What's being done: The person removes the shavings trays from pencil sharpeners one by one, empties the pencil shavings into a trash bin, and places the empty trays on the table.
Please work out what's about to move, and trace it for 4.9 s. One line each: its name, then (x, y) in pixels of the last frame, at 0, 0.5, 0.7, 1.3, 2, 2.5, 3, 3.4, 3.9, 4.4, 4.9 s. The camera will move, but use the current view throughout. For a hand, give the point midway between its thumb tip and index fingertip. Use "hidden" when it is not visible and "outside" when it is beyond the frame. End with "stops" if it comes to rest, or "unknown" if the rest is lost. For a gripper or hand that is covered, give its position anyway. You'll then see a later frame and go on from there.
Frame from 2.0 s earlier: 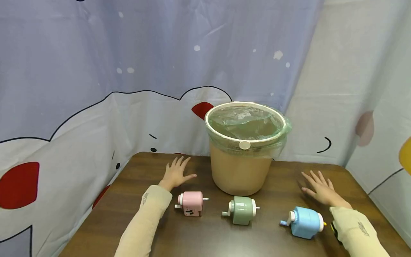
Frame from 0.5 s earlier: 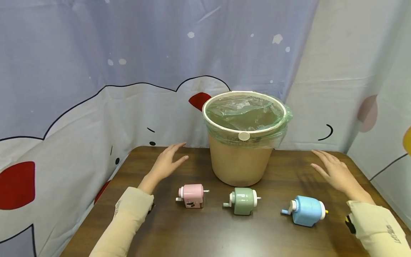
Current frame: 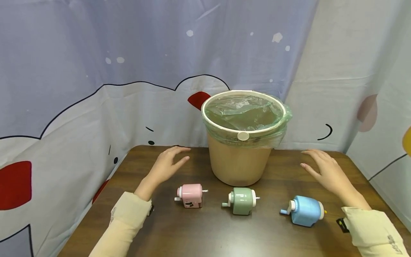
pink pencil sharpener: (191, 195) (191, 195) (191, 195) (191, 195) (191, 195) (194, 195) (195, 198) (196, 200) (204, 203) (213, 201) (217, 203)
left hand: (188, 153) (193, 172) (197, 180) (200, 191) (192, 191) (192, 192) (193, 196) (195, 198) (204, 202) (213, 198) (218, 202)
right hand: (296, 158) (282, 169) (275, 176) (248, 189) (234, 201) (234, 203) (236, 204) (238, 204) (239, 205) (244, 200) (239, 203)

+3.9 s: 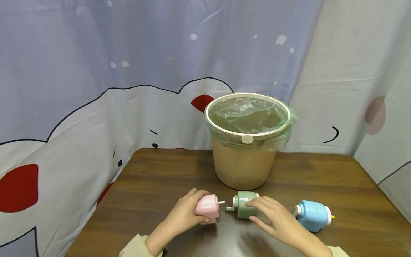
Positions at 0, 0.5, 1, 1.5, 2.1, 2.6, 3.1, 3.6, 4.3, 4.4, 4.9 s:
pink pencil sharpener: (207, 207) (217, 204) (220, 206) (225, 212) (227, 217) (225, 216) stops
left hand: (208, 206) (217, 202) (222, 205) (227, 211) (229, 217) stops
right hand: (243, 209) (248, 204) (244, 206) (238, 214) (236, 220) (236, 218) (235, 220) stops

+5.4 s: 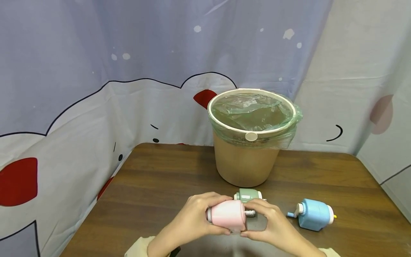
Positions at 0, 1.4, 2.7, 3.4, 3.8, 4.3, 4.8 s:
pink pencil sharpener: (227, 215) (226, 215) (224, 215) (223, 216) (220, 217) (212, 216) (207, 206)
left hand: (230, 215) (228, 214) (226, 215) (225, 216) (222, 216) (215, 216) (209, 206)
right hand: (236, 217) (236, 217) (236, 217) (237, 218) (239, 219) (242, 219) (248, 217)

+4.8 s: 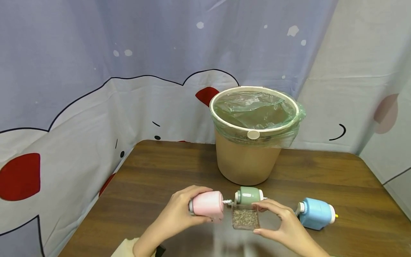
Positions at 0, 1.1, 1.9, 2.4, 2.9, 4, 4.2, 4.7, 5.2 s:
pink pencil sharpener: (208, 204) (200, 185) (203, 195) stops
clear pink shavings tray: (245, 217) (252, 214) (256, 211) (258, 209) (264, 198) (275, 157) (279, 144) (287, 110) (290, 81)
left hand: (210, 204) (200, 184) (203, 193) (203, 192) (201, 186) (211, 146) (212, 137) (210, 114) (211, 109)
right hand: (249, 215) (257, 213) (260, 211) (263, 208) (268, 198) (280, 158) (283, 146) (294, 111) (297, 81)

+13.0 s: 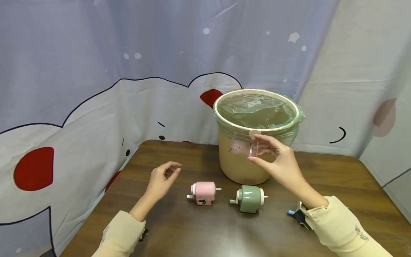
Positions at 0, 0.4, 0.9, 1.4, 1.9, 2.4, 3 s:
clear pink shavings tray: (243, 146) (221, 167) (200, 201) (194, 218) stops
left hand: (180, 167) (178, 171) (176, 174) (176, 176) (177, 176) (180, 176) (182, 174)
right hand: (248, 147) (225, 168) (204, 200) (199, 215) (201, 218) (202, 218) (212, 212)

